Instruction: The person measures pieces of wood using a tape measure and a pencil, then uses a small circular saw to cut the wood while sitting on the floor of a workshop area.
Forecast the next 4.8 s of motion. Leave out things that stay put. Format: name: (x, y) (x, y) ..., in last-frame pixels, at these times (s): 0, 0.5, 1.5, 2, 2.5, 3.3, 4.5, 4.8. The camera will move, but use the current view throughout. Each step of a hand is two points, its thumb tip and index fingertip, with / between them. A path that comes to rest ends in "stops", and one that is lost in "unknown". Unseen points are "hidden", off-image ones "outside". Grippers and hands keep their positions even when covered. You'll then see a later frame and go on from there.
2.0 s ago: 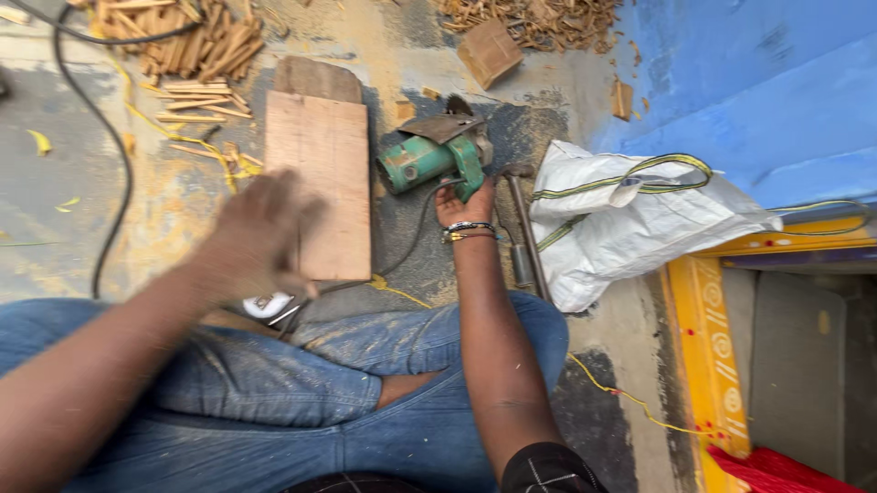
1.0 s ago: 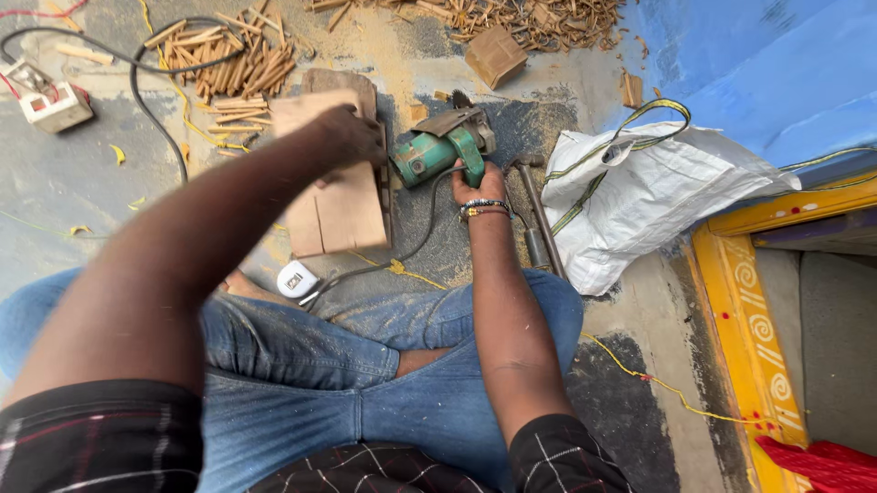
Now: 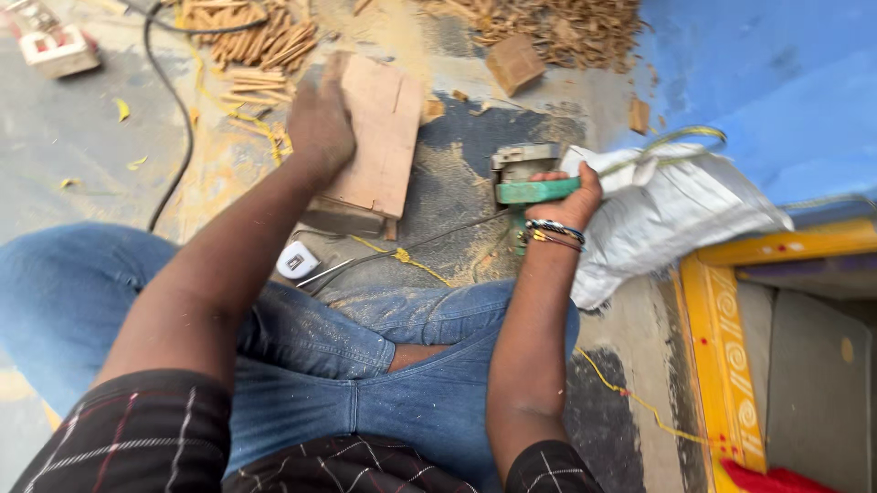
green circular saw: (529, 185) (490, 164) (432, 189) (420, 198) (414, 199) (413, 192) stops
light plywood board: (370, 134) (387, 126) (387, 109) (388, 111) (391, 111) (391, 108) (386, 100) (385, 98)
left hand: (340, 113)/(329, 65) (365, 119)/(368, 84) (365, 117)/(361, 79) (367, 113)/(364, 80) (366, 114)/(364, 79) (365, 120)/(363, 83) (359, 121)/(353, 78) (358, 116)/(353, 78)
right hand: (588, 162)/(569, 176) (530, 145)/(525, 156) (442, 194)/(447, 183) (435, 194)/(436, 194) (437, 189)/(437, 191) (435, 181)/(439, 185) stops

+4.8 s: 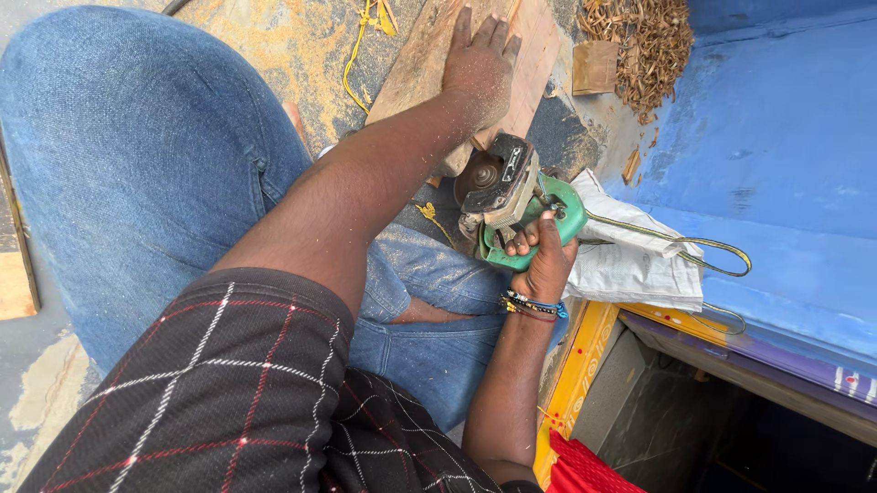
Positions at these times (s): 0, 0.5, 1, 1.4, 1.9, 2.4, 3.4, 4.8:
green circular saw: (517, 201) (519, 197) (524, 192) (526, 186) (526, 188) (526, 184) (535, 174) (538, 160)
left hand: (491, 72)/(513, 30) (491, 78)/(514, 32) (495, 90)/(515, 35) (496, 92)/(514, 35) (494, 82)/(514, 32) (492, 91)/(513, 31) (499, 81)/(514, 34) (501, 74)/(514, 31)
right hand: (548, 212)/(546, 219) (550, 209)/(549, 214) (553, 201)/(552, 208) (558, 194)/(556, 200) (550, 199)/(553, 200) (553, 196)/(554, 198) (562, 181)/(564, 185) (566, 171)/(567, 175)

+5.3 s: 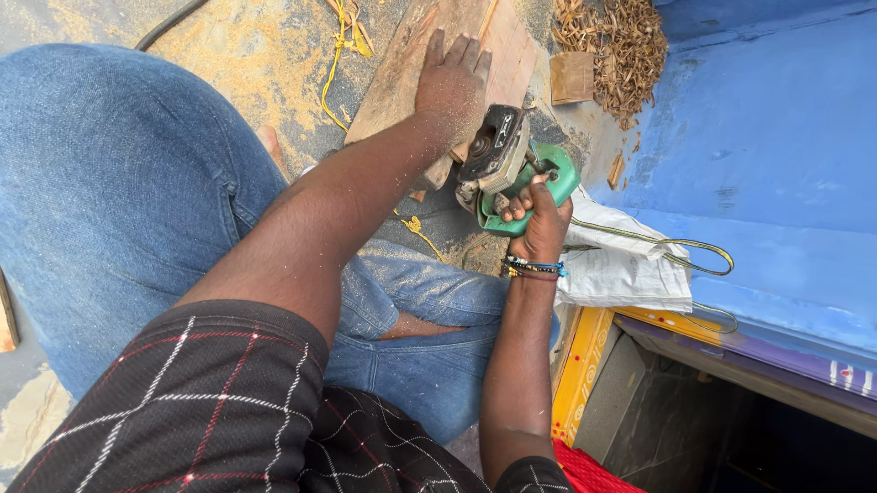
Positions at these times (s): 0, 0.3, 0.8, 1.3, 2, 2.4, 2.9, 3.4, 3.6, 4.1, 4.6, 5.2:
green circular saw: (514, 168) (511, 172) (515, 161) (519, 155) (526, 142) (534, 130) (541, 115) (549, 97) (549, 95) (549, 86) (555, 74) (574, 204)
light plywood board: (499, 74) (497, 72) (499, 71) (501, 70) (505, 66) (495, 78) (493, 96) (495, 96) (493, 97) (491, 96) (491, 81) (485, 98)
left hand: (469, 93)/(483, 45) (473, 88)/(484, 43) (469, 92)/(484, 45) (484, 93)/(486, 47) (484, 93)/(491, 53) (482, 94)/(493, 60) (486, 94)/(502, 49) (486, 101)/(513, 62) (489, 97)/(510, 58) (483, 96)/(511, 66) (478, 101)/(506, 60) (472, 106)/(496, 64)
right hand: (536, 179)/(539, 180) (533, 182)/(537, 183) (540, 170)/(542, 172) (545, 162)/(549, 166) (551, 146)/(553, 148) (558, 131)/(560, 135) (565, 115)/(567, 118) (571, 99)/(575, 101) (571, 94)/(575, 96) (573, 85)/(574, 87) (579, 71)/(578, 75) (592, 225)/(591, 226)

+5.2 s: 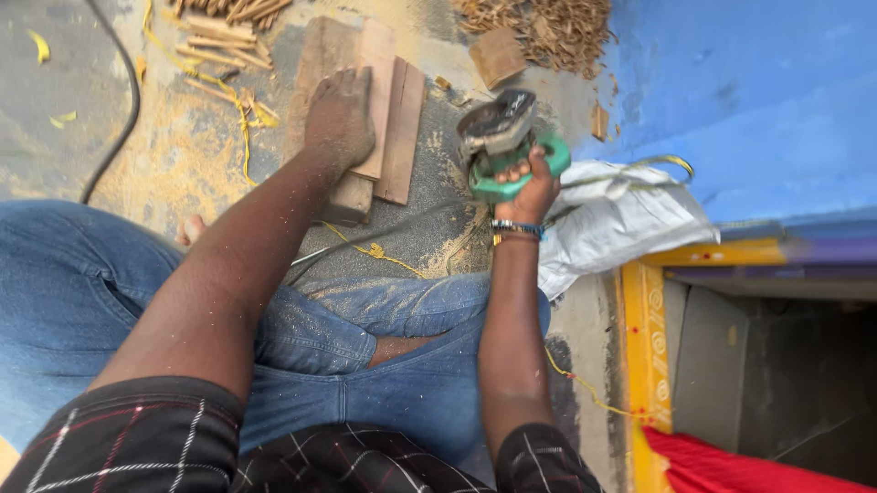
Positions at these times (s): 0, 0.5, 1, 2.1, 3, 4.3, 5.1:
green circular saw: (507, 144) (489, 177) (495, 172) (424, 117) (416, 117) (434, 135) (437, 137)
light plywood board: (370, 99) (372, 106) (344, 111) (276, 38) (287, 89) (401, 7) (428, 11)
left hand: (361, 112)/(363, 66) (388, 156)/(356, 77) (356, 168)/(323, 108) (269, 65)/(273, 63) (281, 108)/(283, 105) (384, 54)/(370, 23) (403, 68)/(411, 11)
right hand: (534, 153)/(536, 154) (523, 189)/(520, 203) (526, 175)/(523, 183) (473, 152)/(467, 171) (460, 143)/(454, 128) (467, 137)/(446, 130) (469, 143)/(438, 133)

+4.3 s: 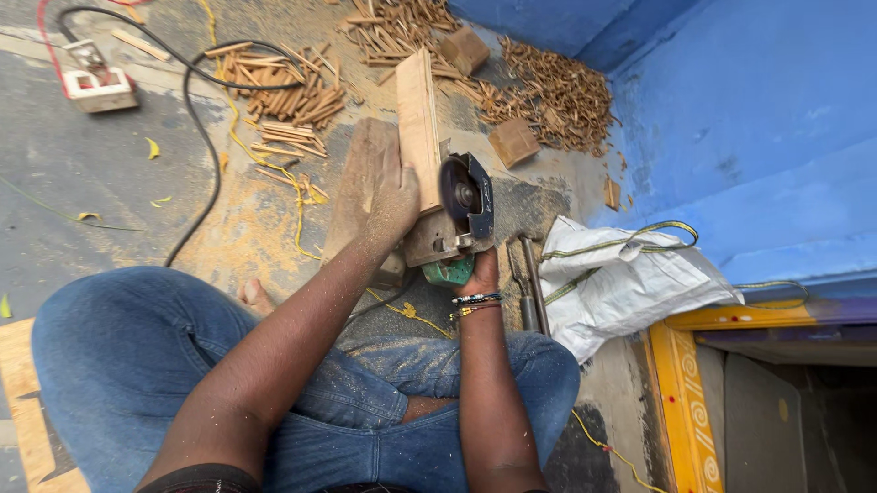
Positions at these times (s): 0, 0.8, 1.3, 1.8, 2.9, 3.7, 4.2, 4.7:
light plywood board: (419, 126) (441, 129) (442, 127) (442, 128) (445, 138) (448, 147) (449, 154) (450, 169)
left hand: (406, 162)/(394, 139) (422, 173)/(427, 130) (424, 174)/(428, 131) (425, 179)/(428, 134) (426, 186)/(429, 142) (430, 192)/(432, 149) (429, 200)/(434, 157) (427, 214)/(435, 172)
right hand: (482, 222)/(463, 216) (483, 227)/(456, 219) (481, 224)/(455, 216) (481, 225)/(455, 216) (479, 220)/(447, 206) (481, 214)/(449, 201) (482, 212)/(451, 195) (482, 209)/(449, 193)

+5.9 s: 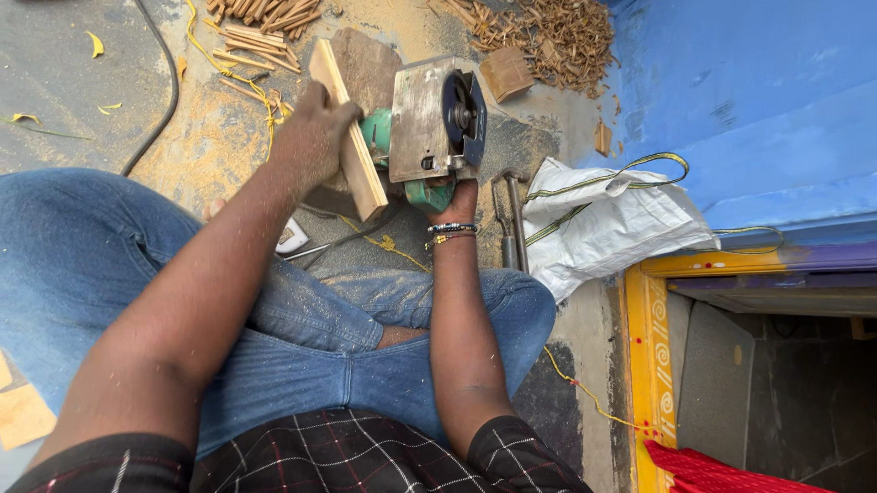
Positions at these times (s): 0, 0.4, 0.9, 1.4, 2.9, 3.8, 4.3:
green circular saw: (429, 133) (433, 136) (427, 134) (404, 132) (398, 121) stops
light plywood board: (349, 133) (296, 23) (382, 94) (392, 34) (377, 11) stops
left hand: (345, 157)/(355, 111) (300, 75)/(268, 37) (371, 59)/(367, 49) (374, 6)/outside outside outside (359, 9)/outside
right hand: (466, 150)/(452, 147) (469, 157)/(457, 150) (453, 150)/(435, 145) (445, 148)/(433, 147) (442, 137)/(433, 139) (444, 135)/(436, 136) (447, 131)/(438, 135)

